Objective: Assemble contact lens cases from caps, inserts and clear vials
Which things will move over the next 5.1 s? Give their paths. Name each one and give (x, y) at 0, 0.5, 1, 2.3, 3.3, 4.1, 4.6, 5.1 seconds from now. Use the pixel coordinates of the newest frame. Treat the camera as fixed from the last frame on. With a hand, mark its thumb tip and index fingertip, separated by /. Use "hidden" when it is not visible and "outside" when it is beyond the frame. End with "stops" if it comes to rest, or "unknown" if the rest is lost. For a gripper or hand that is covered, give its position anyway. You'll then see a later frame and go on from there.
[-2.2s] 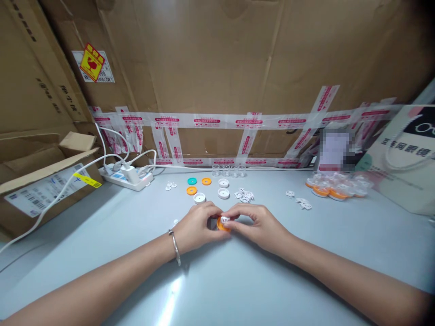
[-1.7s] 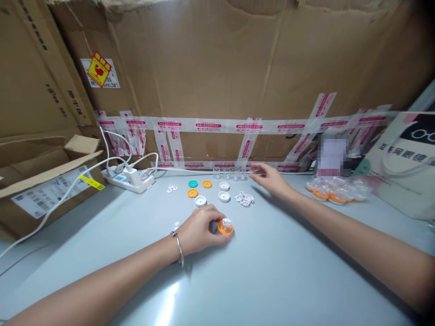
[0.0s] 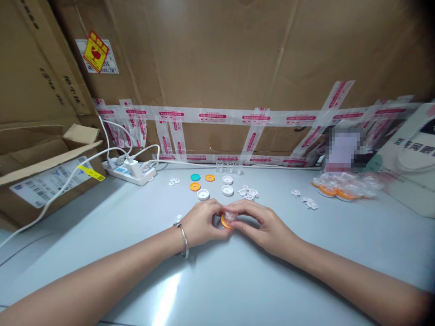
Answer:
orange cap with white lens basket: (226, 221) (228, 218) (237, 205) (224, 197) (226, 199) (233, 200) (229, 192) (254, 196)
clear plastic vial: (230, 216) (232, 211) (242, 194) (232, 189) (232, 190) (234, 187) (229, 181) (257, 186)
left hand: (232, 230)/(229, 222) (235, 227)/(231, 216) (242, 210)/(247, 203) (236, 202)/(228, 195) (237, 206)/(224, 198) (228, 197)/(237, 197) (229, 195)/(233, 190) (237, 205)/(233, 193)
right hand: (234, 223)/(224, 212) (234, 218)/(229, 208) (244, 195)/(247, 190) (231, 188)/(242, 188) (235, 191)/(238, 189) (238, 186)/(236, 181) (229, 206)/(233, 174) (254, 201)/(256, 178)

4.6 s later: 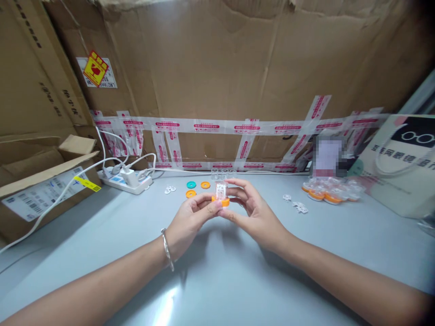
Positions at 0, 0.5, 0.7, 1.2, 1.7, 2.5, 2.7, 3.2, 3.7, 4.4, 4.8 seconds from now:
orange cap with white lens basket: (221, 200) (245, 203) (287, 182) (298, 190) (300, 192) stops
clear plastic vial: (221, 190) (247, 193) (293, 176) hidden hidden (304, 187) stops
white disc insert with stem: (167, 191) (167, 191) (167, 191) (167, 191) (168, 191) (169, 191) (170, 190) (229, 225) (229, 225) (230, 224) (232, 228)
left hand: (222, 202)/(226, 198) (230, 212)/(227, 200) (231, 214)/(232, 208) (224, 206)/(227, 204) (188, 169)/(189, 168) (170, 190)/(168, 190) (170, 188)/(170, 191) (229, 225)/(230, 225) (191, 209)/(192, 213) (175, 200)/(176, 201) (161, 187)/(161, 190)
right hand: (222, 213)/(225, 182) (246, 208)/(247, 186) (284, 182)/(290, 164) (297, 191)/(290, 186) (290, 184)/(287, 178) (258, 205)/(258, 210) (259, 205)/(259, 210) (253, 207)/(254, 214) (253, 209)/(250, 212) (229, 227)/(226, 228) (231, 230)/(228, 232)

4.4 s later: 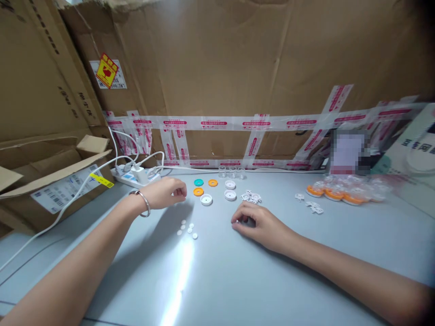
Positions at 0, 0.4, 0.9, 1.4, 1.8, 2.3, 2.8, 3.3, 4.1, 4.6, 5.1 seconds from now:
orange round cap: (198, 191) (198, 191) (198, 191) (198, 190) (241, 222) stops
left hand: (182, 197)/(183, 198) (169, 184)/(169, 188) (190, 187)/(196, 185) (197, 190)/(197, 193) (236, 221)/(240, 226) (239, 226)/(239, 229) (244, 233)/(244, 218) (150, 206)/(153, 207) (157, 210)/(157, 210) (231, 216)/(232, 219) (236, 220)/(238, 224)
right hand: (236, 225)/(233, 226) (239, 229)/(236, 230) (242, 216)/(239, 217) (248, 204)/(242, 206) (250, 205)/(249, 213) (245, 221)/(243, 222) (243, 224)/(242, 221) (244, 233)/(238, 224) (243, 230)/(237, 223) stops

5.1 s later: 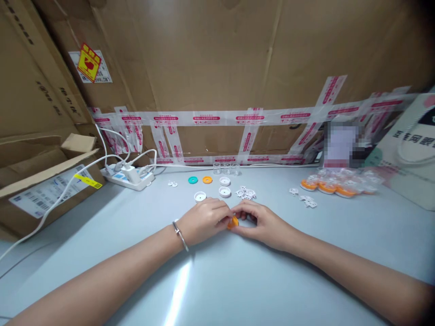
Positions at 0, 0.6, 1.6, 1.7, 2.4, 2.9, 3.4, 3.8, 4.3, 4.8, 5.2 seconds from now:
left hand: (230, 218)/(231, 222) (229, 225)/(235, 226) (224, 224)/(236, 223) (224, 224)/(236, 223) (224, 226)/(235, 225) (225, 226)/(236, 225) (226, 228)/(235, 226) (224, 228)/(230, 228) (219, 219)/(227, 217) (173, 211)/(176, 213) (178, 221)/(182, 222)
right hand: (234, 227)/(229, 220) (233, 228)/(229, 219) (240, 223)/(234, 219) (239, 223)/(233, 219) (239, 225)/(229, 219) (240, 225)/(229, 220) (238, 227)/(229, 226) (238, 226)/(228, 225) (271, 184)/(271, 187) (275, 190)/(279, 198) (256, 207)/(253, 209)

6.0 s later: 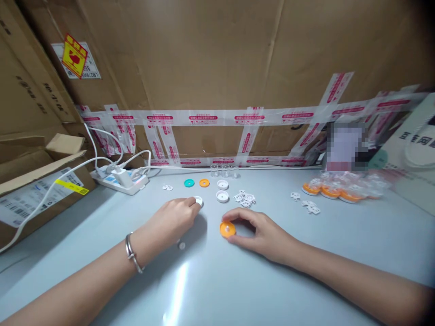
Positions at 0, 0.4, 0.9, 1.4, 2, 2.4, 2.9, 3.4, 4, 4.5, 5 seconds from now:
tiny white gear: (182, 245) hidden hidden hidden (182, 246) (204, 228) (231, 222) (229, 228) (229, 232) stops
left hand: (191, 214)/(194, 219) (221, 228)/(225, 234) (219, 230)/(225, 235) (219, 233)/(230, 235) (181, 250)/(184, 243) (203, 229)/(204, 234) (225, 231)/(232, 223) (230, 238)/(232, 230) (229, 239)/(230, 229) (227, 239)/(229, 228) (207, 208)/(209, 201)
right hand: (232, 238)/(224, 223) (231, 238)/(223, 221) (231, 240)/(224, 221) (230, 241)/(224, 223) (231, 234)/(227, 219) (238, 215)/(235, 211) (233, 223)/(232, 218) (230, 230)/(227, 232) (229, 231)/(230, 237) (232, 225)/(226, 229) (239, 216)/(236, 222)

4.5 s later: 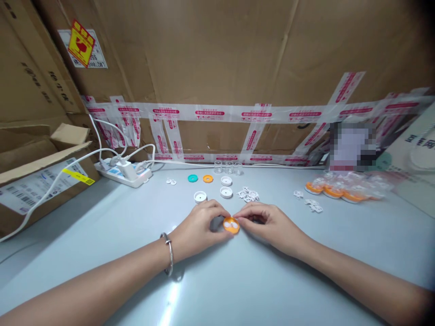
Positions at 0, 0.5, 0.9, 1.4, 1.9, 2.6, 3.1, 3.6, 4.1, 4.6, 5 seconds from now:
white round cap: (200, 197) (200, 197) (202, 197) (232, 209) (236, 210) (234, 214) (232, 217) (231, 222) (231, 223) (231, 223) (234, 220)
left hand: (233, 232)/(235, 222) (214, 202)/(215, 196) (206, 200)/(203, 200) (233, 203)/(233, 209) (237, 224)/(231, 209) (236, 236)/(228, 220) (238, 237)/(228, 221) (238, 237)/(229, 220) (238, 240)/(230, 221) (234, 230)/(236, 223) (230, 224)/(235, 227)
right hand: (238, 220)/(232, 223) (246, 210)/(242, 217) (246, 208)/(241, 215) (241, 202)/(234, 206) (243, 208)/(243, 211) (239, 215)/(242, 215) (236, 219)/(238, 221) (237, 224)/(236, 229) (242, 228)/(234, 237) (243, 227)/(233, 234) (237, 234)/(237, 210)

